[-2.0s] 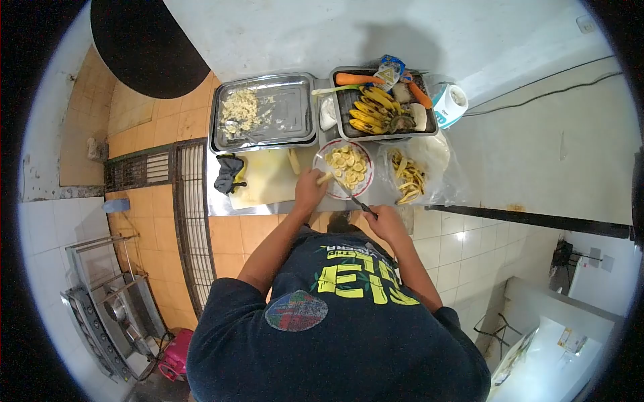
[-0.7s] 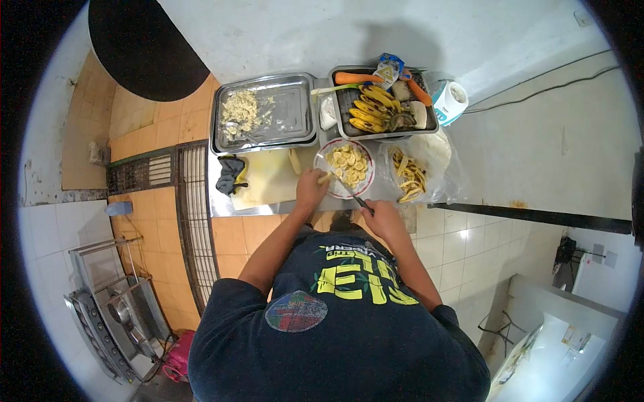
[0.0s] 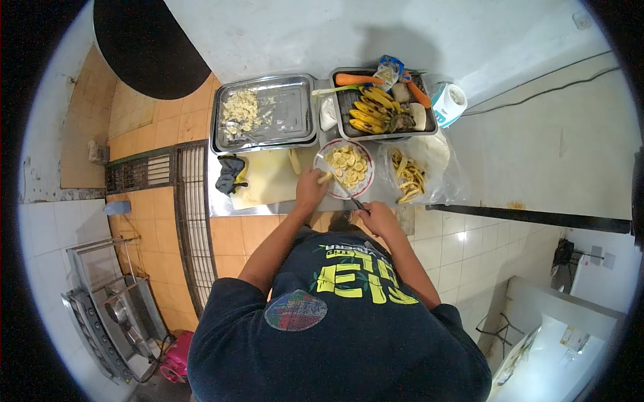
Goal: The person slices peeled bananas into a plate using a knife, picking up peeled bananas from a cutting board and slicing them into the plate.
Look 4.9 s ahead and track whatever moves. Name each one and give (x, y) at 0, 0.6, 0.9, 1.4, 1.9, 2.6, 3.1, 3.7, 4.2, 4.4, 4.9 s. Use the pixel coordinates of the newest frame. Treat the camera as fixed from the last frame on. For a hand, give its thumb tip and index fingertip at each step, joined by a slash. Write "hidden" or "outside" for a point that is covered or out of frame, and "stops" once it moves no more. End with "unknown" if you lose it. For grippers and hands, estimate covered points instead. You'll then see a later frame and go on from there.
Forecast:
black-handled kitchen knife: (349, 195) (352, 195) (350, 196) (347, 196) (360, 193) (354, 198) (348, 196) (362, 195) (372, 190) (373, 187) (367, 187)
peeled banana: (325, 178) (325, 178) (324, 178) (324, 179) (325, 178) (324, 179) (324, 178) (324, 179) (328, 180) (329, 182) (346, 177)
left hand: (327, 183)/(322, 177) (327, 182)/(322, 176) (326, 182)/(323, 176) (326, 182)/(322, 176) (327, 182)/(322, 176) (327, 182)/(322, 176) (327, 182)/(322, 177) (327, 181)/(321, 175) (327, 187)/(327, 178) (327, 189)/(326, 179) (350, 183)/(349, 174)
right hand: (359, 211)/(362, 210) (361, 209)/(364, 205) (358, 213)/(363, 212) (352, 212)/(358, 212) (371, 207)/(375, 205) (362, 212)/(365, 205) (353, 212)/(354, 208) (369, 208)/(375, 204) (377, 208)/(387, 202) (377, 207)/(387, 201) (371, 208)/(380, 202)

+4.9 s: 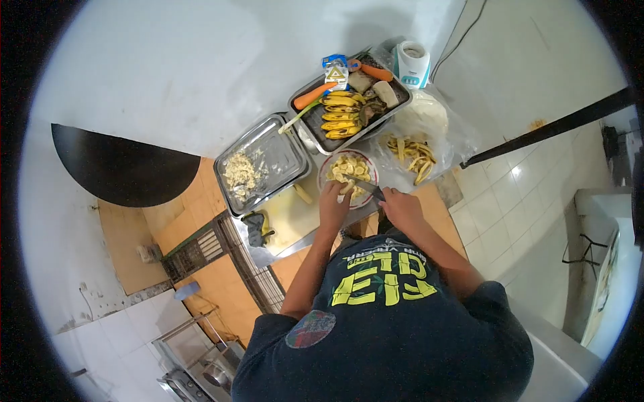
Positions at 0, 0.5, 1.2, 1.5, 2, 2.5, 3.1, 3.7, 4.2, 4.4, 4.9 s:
black-handled kitchen knife: (369, 188) (371, 188) (368, 191) (372, 189) (367, 192) (356, 199) (354, 200) (356, 193) (367, 194) (367, 196) (375, 196)
peeled banana: (345, 189) (345, 189) (332, 192) (323, 194) (324, 204) (321, 206) (323, 211) (323, 202) (334, 197) (331, 202) (340, 208)
left hand: (351, 192)/(346, 185) (353, 191)/(345, 186) (339, 192)/(331, 188) (327, 194)/(321, 194) (325, 205)/(321, 203) (318, 213)/(316, 209) (317, 217)/(319, 213) (320, 207)/(322, 202) (330, 205)/(332, 198) (329, 207)/(329, 199) (338, 215)/(336, 206)
right hand: (381, 205)/(388, 196) (383, 206)/(390, 197) (381, 209)/(388, 199) (391, 209)/(397, 200) (382, 209)/(389, 200) (357, 221)/(369, 216) (358, 221)/(368, 215) (364, 215)/(373, 208) (378, 211)/(385, 203) (382, 212)/(389, 202) (390, 209)/(396, 202)

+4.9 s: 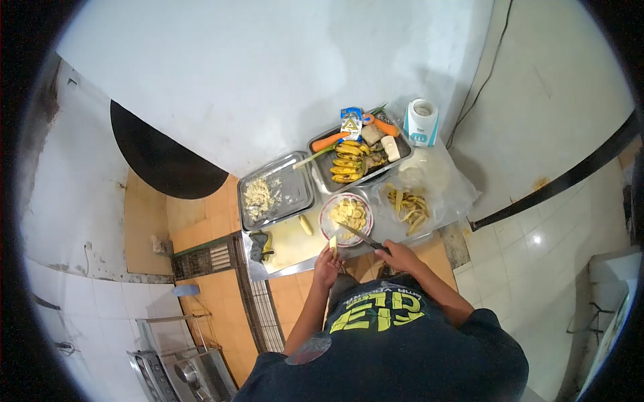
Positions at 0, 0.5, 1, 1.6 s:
right hand: (376, 252)/(385, 248) (379, 255)/(386, 251) (382, 251)/(385, 238) (391, 244)/(389, 235)

